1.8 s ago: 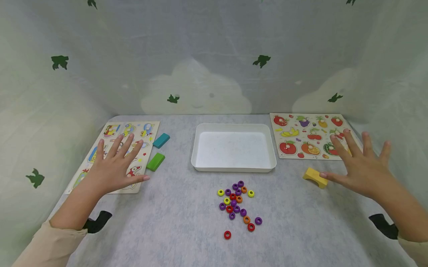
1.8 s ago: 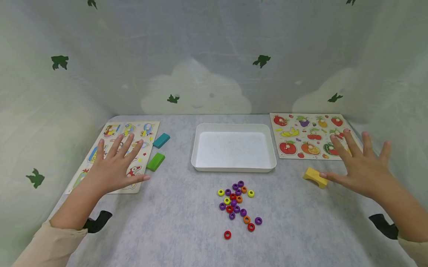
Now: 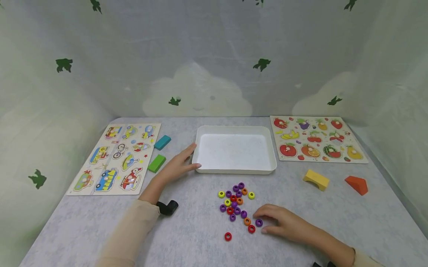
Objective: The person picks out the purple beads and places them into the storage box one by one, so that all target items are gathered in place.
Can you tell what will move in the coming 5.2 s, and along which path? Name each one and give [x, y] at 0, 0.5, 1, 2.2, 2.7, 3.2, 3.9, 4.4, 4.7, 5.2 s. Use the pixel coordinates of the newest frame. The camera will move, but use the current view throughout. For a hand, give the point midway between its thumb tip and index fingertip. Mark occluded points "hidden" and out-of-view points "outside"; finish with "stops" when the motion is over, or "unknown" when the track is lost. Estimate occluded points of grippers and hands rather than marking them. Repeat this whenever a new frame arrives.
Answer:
purple bead: [259, 222] [259, 200] [250, 151] stops
purple bead: [241, 185] [241, 185] [241, 185] [241, 186] [240, 171] [247, 159] [247, 163] stops
purple bead: [235, 188] [235, 188] [235, 188] [235, 188] [235, 188] [235, 188] [235, 188] [235, 188] [236, 161] [240, 156]
right hand: [250, 223] [251, 200] [243, 152] [235, 185] [233, 172] [239, 161] [229, 183] [226, 186] [229, 162] [233, 156]

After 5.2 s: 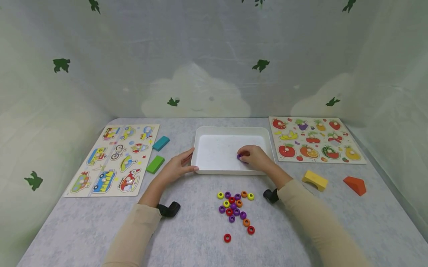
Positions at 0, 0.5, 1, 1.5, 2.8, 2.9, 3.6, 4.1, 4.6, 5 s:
purple bead: [237, 197] [237, 197] [237, 196] [237, 166] [243, 153] stops
purple bead: [227, 194] [227, 194] [227, 194] [227, 194] [227, 194] [227, 194] [234, 162] [244, 159] stops
right hand: [232, 157] [228, 169] [230, 196] [231, 167] [222, 184] [220, 190] [228, 164] [237, 160] [234, 167] [235, 204]

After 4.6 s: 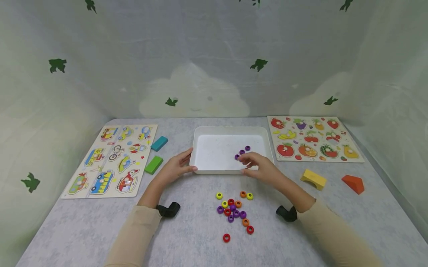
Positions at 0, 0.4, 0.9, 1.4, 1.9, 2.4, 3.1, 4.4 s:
purple bead: [243, 214] [243, 214] [242, 210] [247, 153] [247, 156] [249, 159] stops
purple bead: [236, 214] [236, 214] [236, 214] [236, 214] [236, 214] [236, 214] [235, 215] [244, 156]
right hand: [233, 167] [234, 204] [234, 207] [239, 156] [238, 155] [233, 176] [227, 217] [235, 155]

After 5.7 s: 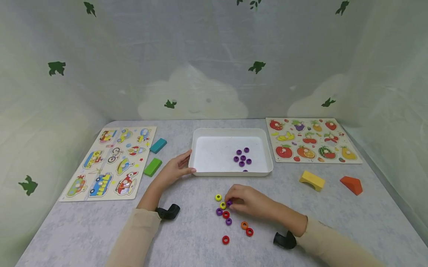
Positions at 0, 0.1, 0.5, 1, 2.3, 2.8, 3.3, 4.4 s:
purple bead: [229, 202] [230, 193] [243, 155] [246, 155] stops
purple bead: [229, 222] [229, 222] [229, 222] [229, 222] [228, 222] [236, 165] [240, 156] [250, 154]
right hand: [221, 204] [222, 194] [236, 156] [237, 154] [220, 222] [229, 167] [231, 157] [208, 211]

